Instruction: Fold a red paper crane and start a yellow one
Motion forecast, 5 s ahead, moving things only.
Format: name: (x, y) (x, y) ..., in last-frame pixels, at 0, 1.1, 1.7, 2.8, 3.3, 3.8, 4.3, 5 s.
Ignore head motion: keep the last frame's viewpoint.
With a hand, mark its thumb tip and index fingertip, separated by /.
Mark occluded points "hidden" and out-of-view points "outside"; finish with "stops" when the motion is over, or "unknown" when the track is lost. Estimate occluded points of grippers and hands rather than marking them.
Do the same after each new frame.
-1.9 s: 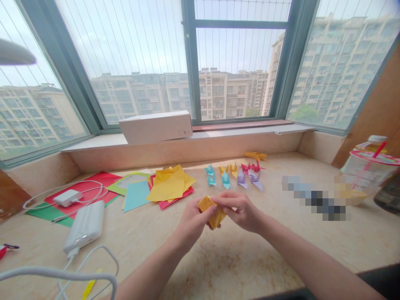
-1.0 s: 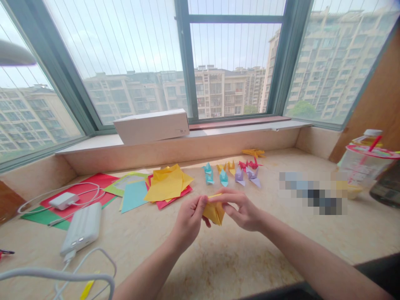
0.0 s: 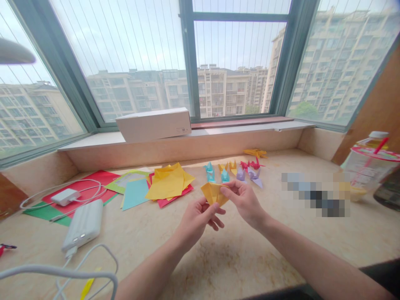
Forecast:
partly folded yellow origami paper: (214, 195) (213, 198) (216, 203) (211, 204) (218, 215) (214, 205) (213, 196) (213, 192)
left hand: (221, 203)/(222, 203) (215, 200)/(209, 215) (220, 205)/(212, 222) (214, 201)/(211, 212) (220, 210)/(216, 225) (218, 205)/(217, 210) (212, 197)/(212, 206) (207, 192)/(214, 200)
right hand: (221, 189)/(221, 189) (219, 194)/(214, 202) (217, 198)/(215, 206) (217, 206)/(229, 224) (219, 201)/(225, 226) (219, 194)/(217, 205) (222, 193)/(215, 186) (222, 195)/(222, 205)

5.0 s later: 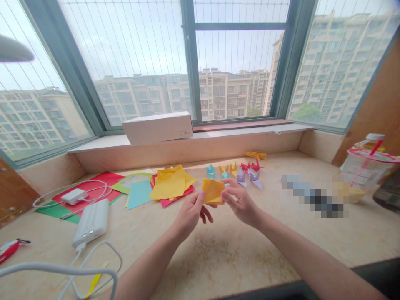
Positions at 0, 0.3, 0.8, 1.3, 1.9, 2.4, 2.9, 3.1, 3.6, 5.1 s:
left hand: (208, 191)/(214, 200) (207, 190)/(216, 196) (208, 192)/(216, 197) (208, 193)/(215, 197) (212, 195)/(217, 196) (213, 198)/(217, 198) (214, 197)/(217, 197) (214, 197)/(217, 197) (214, 197)/(216, 196) (210, 202)/(213, 197)
right hand: (222, 194)/(222, 204) (220, 195)/(223, 201) (218, 199)/(215, 188) (217, 200)/(212, 188) (218, 199)/(211, 190) (215, 206)/(209, 194) (215, 206)/(209, 197) (216, 204)/(210, 194) (217, 203)/(212, 200) (224, 195)/(219, 185)

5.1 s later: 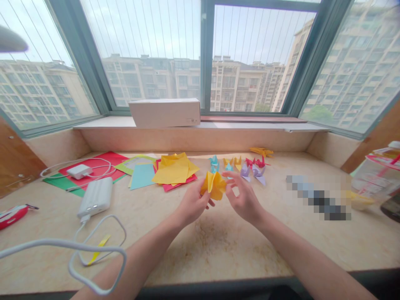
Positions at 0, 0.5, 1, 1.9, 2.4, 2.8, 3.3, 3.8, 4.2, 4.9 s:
partly folded yellow origami paper: (214, 186) (215, 198) (215, 194) (214, 185) (212, 185) (212, 184) (215, 185) (212, 185) (214, 185) (218, 191)
left hand: (213, 192)/(216, 187) (223, 200)/(222, 187) (213, 192)/(218, 188) (211, 185)/(211, 180) (208, 182)/(208, 178) (209, 182)/(208, 176) (208, 185)/(209, 179) (206, 184)/(206, 176) (212, 185)/(211, 174) (217, 190)/(217, 179)
right hand: (228, 186)/(223, 176) (222, 190)/(218, 193) (223, 192)/(223, 193) (225, 185)/(226, 181) (225, 184)/(221, 182) (225, 185)/(221, 183) (221, 188)/(220, 179) (228, 184)/(223, 184) (227, 182)/(223, 184) (230, 181)/(228, 174)

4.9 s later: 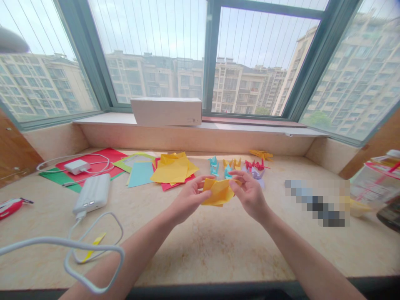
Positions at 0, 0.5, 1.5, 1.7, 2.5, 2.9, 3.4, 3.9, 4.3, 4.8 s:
partly folded yellow origami paper: (217, 192) (215, 202) (217, 199) (218, 200) (221, 203) (213, 187) (217, 194) stops
left hand: (216, 191)/(217, 180) (219, 192)/(220, 197) (219, 192)/(219, 193) (220, 193)/(221, 193) (222, 195)/(221, 199) (209, 182)/(210, 182) (217, 187)/(216, 187) (216, 189)/(218, 192) stops
right hand: (230, 182)/(228, 175) (225, 185)/(224, 179) (227, 182)/(221, 184) (226, 182)/(221, 184) (232, 178)/(224, 184) (214, 195)/(211, 186) (223, 188)/(222, 183) (223, 189)/(221, 187) (224, 192)/(218, 190) (220, 199)/(212, 187)

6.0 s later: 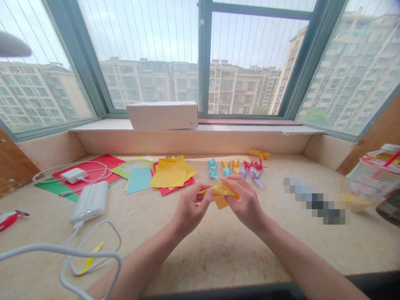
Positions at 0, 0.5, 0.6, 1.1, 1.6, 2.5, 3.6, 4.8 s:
partly folded yellow origami paper: (219, 194) (223, 195) (223, 196) (222, 193) (220, 188) (220, 186) (220, 185) (220, 196)
left hand: (214, 191)/(216, 191) (216, 196)/(218, 196) (216, 197)/(218, 198) (211, 189)/(212, 190) (204, 180)/(207, 181) (199, 176)/(202, 179) (198, 175)/(204, 179) (220, 199)/(220, 202)
right hand: (228, 193)/(219, 180) (230, 191)/(225, 185) (229, 191)/(226, 185) (227, 192)/(225, 184) (223, 187)/(220, 183) (227, 184)/(222, 183) (227, 184)/(222, 182) (222, 193)/(221, 172)

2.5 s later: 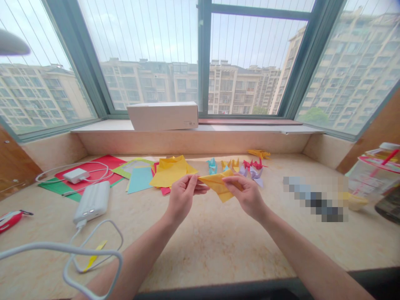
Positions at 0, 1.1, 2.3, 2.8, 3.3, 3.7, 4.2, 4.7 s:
partly folded yellow origami paper: (220, 185) (220, 184) (220, 195) (221, 197) (220, 196) (223, 192) (225, 186) (226, 183)
left hand: (200, 175)/(202, 179) (199, 175)/(204, 179) (220, 198)/(221, 200) (220, 196)/(219, 203) (217, 191)/(217, 202) (218, 195)/(217, 202) (213, 187)/(212, 201) (208, 181)/(206, 193)
right hand: (227, 183)/(222, 182) (227, 183)/(222, 181) (222, 192)/(221, 171) (219, 193)/(220, 196) (220, 192)/(219, 195) (222, 186)/(220, 190) (231, 176)/(226, 182) (235, 174)/(230, 181)

